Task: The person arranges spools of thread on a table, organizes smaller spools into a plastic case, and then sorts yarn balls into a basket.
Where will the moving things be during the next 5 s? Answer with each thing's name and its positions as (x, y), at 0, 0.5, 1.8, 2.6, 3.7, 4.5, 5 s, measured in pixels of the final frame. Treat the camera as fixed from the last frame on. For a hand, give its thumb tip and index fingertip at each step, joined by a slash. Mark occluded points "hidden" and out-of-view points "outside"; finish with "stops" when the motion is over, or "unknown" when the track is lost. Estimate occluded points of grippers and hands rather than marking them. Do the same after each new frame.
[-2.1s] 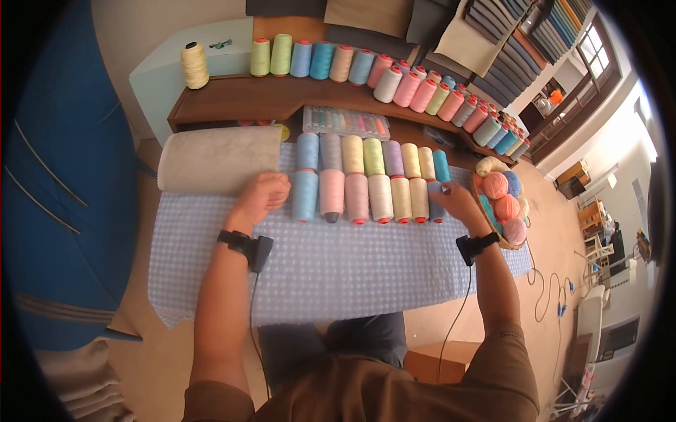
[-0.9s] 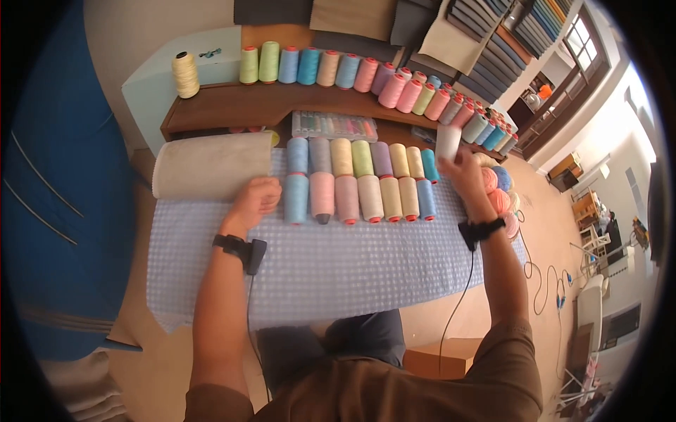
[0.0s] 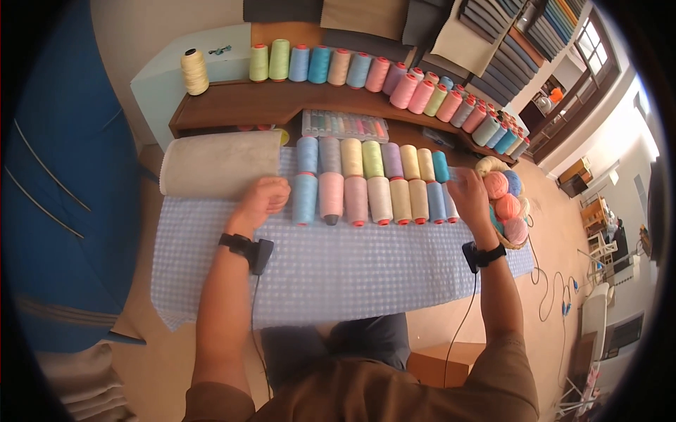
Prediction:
teal thread spool: (319, 64) (319, 64) (333, 145) (317, 149) stops
light green thread spool: (279, 59) (279, 59) (279, 59) (279, 59) (322, 79) (340, 151) (335, 149)
right hand: (449, 183)/(458, 172) (330, 67)/(332, 49) (328, 116)/(338, 131) (284, 61)/(285, 47) (340, 55)/(353, 53) (338, 119)/(358, 113) (299, 59)/(303, 41)

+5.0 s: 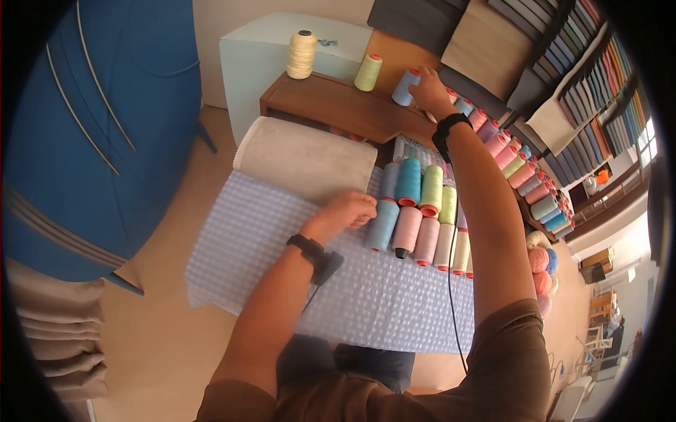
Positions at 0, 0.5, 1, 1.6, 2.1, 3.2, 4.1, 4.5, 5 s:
periwinkle blue thread spool: (406, 88) (427, 110) (452, 200) stops
yellow-green thread spool: (369, 73) (369, 73) (369, 73) (369, 73) (366, 73) (401, 227) stops
peach thread spool: (451, 96) (451, 96) (451, 96) (451, 96) (451, 96) (451, 96) (442, 106) (447, 118) (428, 239)
right hand: (412, 85)/(419, 68) (443, 100)/(449, 100) (453, 177)/(458, 186) (431, 114)/(439, 108) (373, 73)/(376, 57) (404, 225)/(425, 203) (450, 109)/(453, 94) (460, 120)/(471, 117) (434, 218)/(447, 212)

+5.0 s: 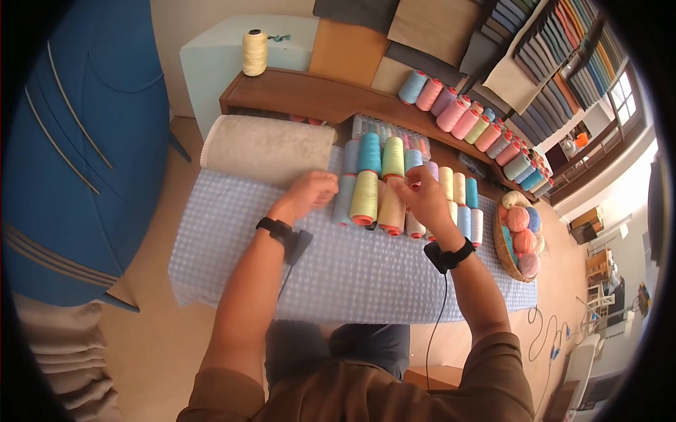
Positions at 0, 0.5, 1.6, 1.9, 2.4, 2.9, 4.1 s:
sky blue thread spool: (412, 87) (412, 87) (439, 118) (427, 208) (415, 209) stops
pink thread spool: (452, 114) (452, 114) (452, 114) (452, 114) (452, 114) (452, 114) (435, 175)
right hand: (396, 184)/(410, 178) (399, 215)/(411, 192) (459, 113)/(460, 108) (430, 190)/(438, 180) (416, 231)/(430, 204) (452, 134)/(463, 119) (433, 156)/(436, 161)

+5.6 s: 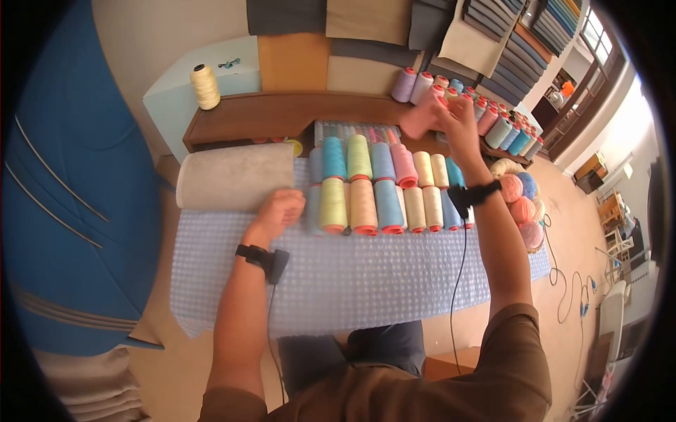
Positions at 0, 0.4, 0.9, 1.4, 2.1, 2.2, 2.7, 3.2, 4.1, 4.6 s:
coral pink thread spool: (420, 116) (419, 208) (412, 207) stops
pink thread spool: (431, 101) (431, 101) (431, 101) (431, 101) (436, 127) (435, 136) (422, 165) stops
lavender thread spool: (404, 84) (404, 84) (404, 84) (404, 84) (404, 84) (404, 84) (404, 84) (404, 84) (454, 143) (441, 171)
right hand: (438, 104)/(446, 102) (415, 188)/(425, 185) (415, 231)/(425, 206) (435, 107)/(446, 90) (449, 111)/(459, 114) (448, 119)/(448, 122) (416, 148)/(424, 146) (416, 93)/(424, 76) (456, 125)/(459, 122) (436, 151)/(443, 149)

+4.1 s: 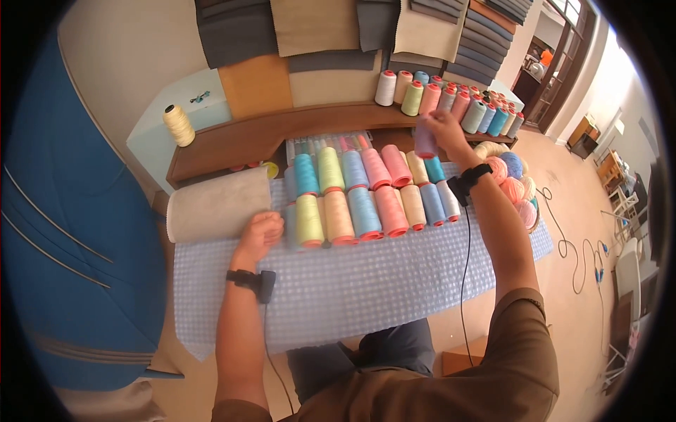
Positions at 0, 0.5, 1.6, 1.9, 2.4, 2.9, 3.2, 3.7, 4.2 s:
lavender thread spool: (426, 137) (417, 167) stops
pale green thread spool: (412, 98) (412, 98) (445, 127) (440, 161) (431, 160) stops
white thread spool: (386, 88) (386, 88) (386, 88) (386, 88) (386, 88) (386, 88) (384, 89) (412, 105) (411, 203)
right hand: (424, 118)/(427, 114) (408, 148)/(416, 145) (451, 106)/(459, 107) (431, 140)/(442, 140) (427, 154)/(437, 155) (397, 97)/(404, 78) (391, 88)/(392, 72) (433, 92)/(437, 87) (412, 184)/(421, 179)

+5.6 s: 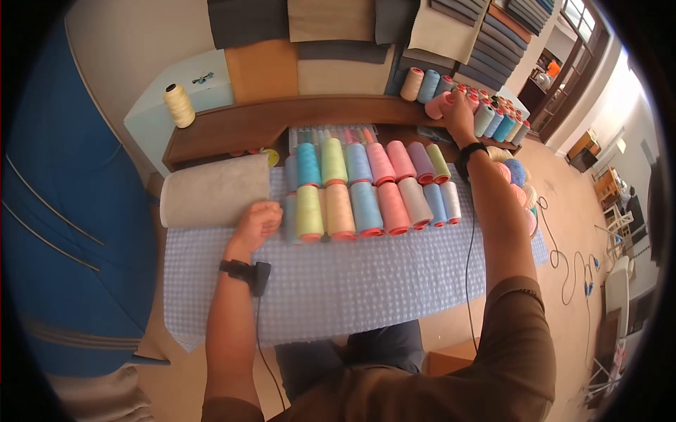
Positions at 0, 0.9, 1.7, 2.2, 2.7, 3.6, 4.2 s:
coral pink thread spool: (438, 105) (436, 201) stops
peach thread spool: (412, 84) (412, 84) (412, 84) (412, 87) (478, 154) (452, 197) (455, 198)
right hand: (445, 103)/(452, 96) (445, 200)/(452, 196) (435, 106)/(443, 93) (421, 86)/(423, 75) (490, 134)/(491, 131) (456, 202)/(460, 198) (472, 170)/(477, 164)

